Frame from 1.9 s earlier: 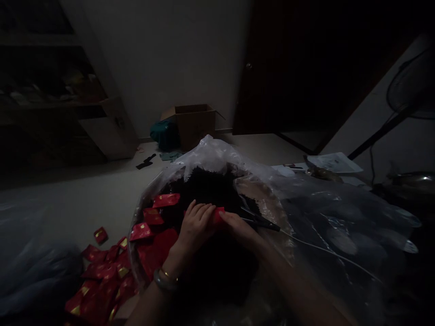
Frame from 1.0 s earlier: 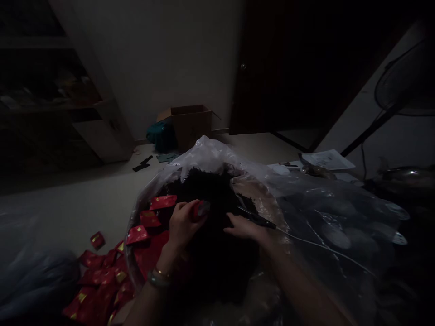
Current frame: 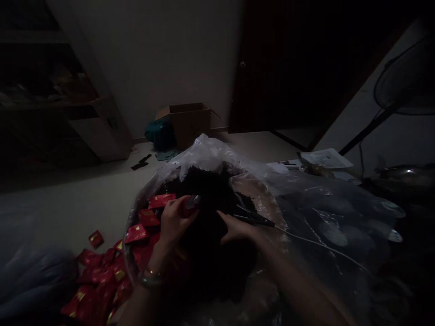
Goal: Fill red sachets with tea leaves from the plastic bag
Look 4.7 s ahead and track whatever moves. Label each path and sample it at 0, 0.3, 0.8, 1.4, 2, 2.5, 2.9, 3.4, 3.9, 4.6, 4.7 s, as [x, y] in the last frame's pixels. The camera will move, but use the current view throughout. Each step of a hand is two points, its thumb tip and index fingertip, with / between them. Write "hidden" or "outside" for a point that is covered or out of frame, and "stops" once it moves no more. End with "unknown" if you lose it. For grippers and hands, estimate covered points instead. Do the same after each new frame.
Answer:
red tea sachet: [190, 206] [188, 205] [192, 207] [195, 209] [206, 215] [210, 218] [209, 218] [209, 218] [205, 218] [195, 210] [195, 210]
left hand: [194, 209]/[188, 197] [193, 208]/[187, 197] [197, 210]/[191, 198] [200, 212]/[194, 199] [208, 219]/[205, 204] [213, 224]/[211, 207] [211, 224]/[208, 205] [210, 224]/[208, 205] [209, 221]/[205, 204] [202, 211]/[193, 197] [202, 211]/[194, 197]
right hand: [221, 248]/[215, 211] [213, 238]/[209, 202] [220, 251]/[207, 215] [218, 231]/[208, 217] [230, 215]/[222, 205] [226, 222]/[212, 206] [223, 221]/[211, 208] [222, 214]/[210, 201] [212, 222]/[208, 219] [224, 221]/[219, 220] [227, 232]/[222, 225]

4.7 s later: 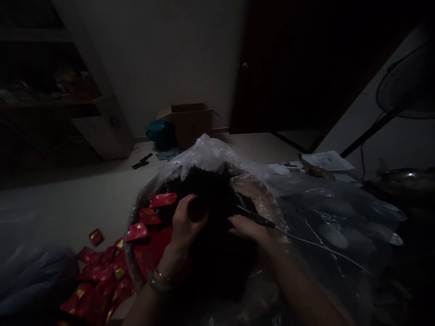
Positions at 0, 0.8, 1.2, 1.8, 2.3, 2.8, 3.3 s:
red tea sachet: [196, 209] [209, 215] [214, 218] [218, 217] stops
left hand: [203, 210]/[196, 197] [213, 221]/[205, 202] [220, 224]/[219, 209] [215, 242]/[216, 222] [214, 232]/[215, 225] [217, 237]/[222, 227] [221, 238]/[225, 228]
right hand: [228, 232]/[223, 225] [218, 213]/[213, 207] [222, 216]/[218, 201] [228, 218]/[228, 218] [223, 226]/[221, 218] [230, 220]/[226, 214] [232, 221]/[229, 218]

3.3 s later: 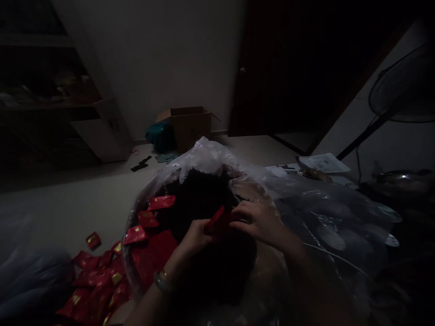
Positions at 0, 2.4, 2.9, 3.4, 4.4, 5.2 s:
red tea sachet: [219, 222] [206, 219] [207, 219] [209, 221] [215, 232] [217, 234]
black corded heat sealer: hidden [243, 212] [244, 214] [238, 205] [225, 221] [225, 220]
left hand: [220, 240]/[224, 230] [219, 224]/[213, 218] [220, 226]/[214, 219] [222, 229]/[217, 220] [228, 237]/[223, 229] [230, 240]/[225, 230]
right hand: [230, 223]/[227, 220] [243, 222]/[237, 207] [242, 222]/[241, 216] [230, 212]/[226, 200] [220, 226]/[216, 221] [221, 225]/[217, 220]

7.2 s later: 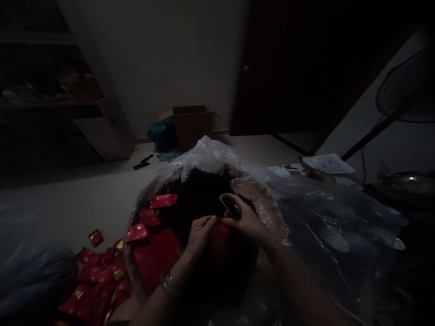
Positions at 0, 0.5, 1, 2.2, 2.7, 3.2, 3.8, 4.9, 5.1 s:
black corded heat sealer: [232, 207] [237, 202] [235, 204] hidden hidden [255, 218] stops
red tea sachet: hidden hidden hidden [173, 262] [170, 238] [200, 234] [202, 261] [219, 215] [219, 218]
left hand: [218, 216]/[221, 223] [214, 214]/[214, 209] [211, 216]/[211, 216] [171, 230]/[173, 235] [166, 221]/[171, 220] [191, 211]/[198, 210] [212, 218]/[208, 210] [204, 225]/[207, 205] [204, 223]/[209, 208]
right hand: [222, 220]/[221, 197] [227, 212]/[228, 197] [225, 214]/[225, 199] unknown

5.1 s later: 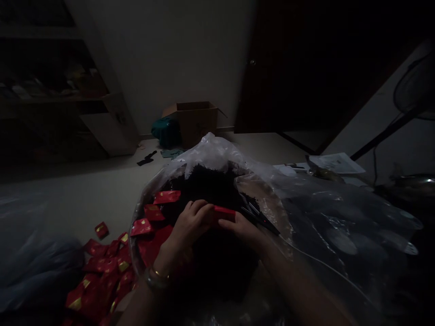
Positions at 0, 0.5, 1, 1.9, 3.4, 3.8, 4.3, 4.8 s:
red tea sachet: [223, 216] [221, 218] [218, 218] [201, 209] [219, 219] [220, 217] hidden hidden
left hand: [208, 221]/[213, 206] [212, 220]/[217, 207] [211, 223]/[219, 209] [205, 215]/[200, 196] [213, 222]/[221, 220] [216, 223]/[221, 226] [224, 230]/[227, 235] [223, 225]/[223, 228]
right hand: [218, 221]/[210, 215] [224, 205]/[211, 214] unknown

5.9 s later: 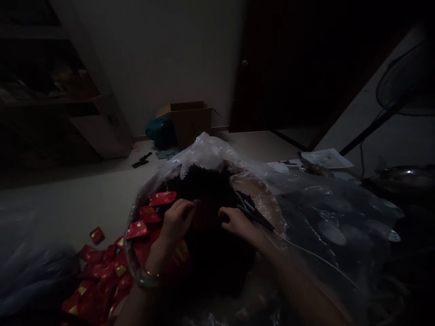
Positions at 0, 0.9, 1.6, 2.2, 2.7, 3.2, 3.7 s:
red tea sachet: [206, 216] [214, 219] [211, 217] [213, 223] [215, 218] [215, 222] [213, 223]
left hand: [194, 207]/[196, 208] [207, 219]/[212, 221] [201, 216]/[206, 218] [207, 220]/[213, 222] [217, 237]/[216, 211] [221, 234]/[219, 225] [213, 227]/[217, 217]
right hand: [225, 224]/[218, 220] [225, 217]/[220, 214] [221, 224]/[214, 221] [216, 230]/[209, 217] [223, 208]/[219, 212] [223, 210]/[217, 214] [219, 221]/[215, 213]

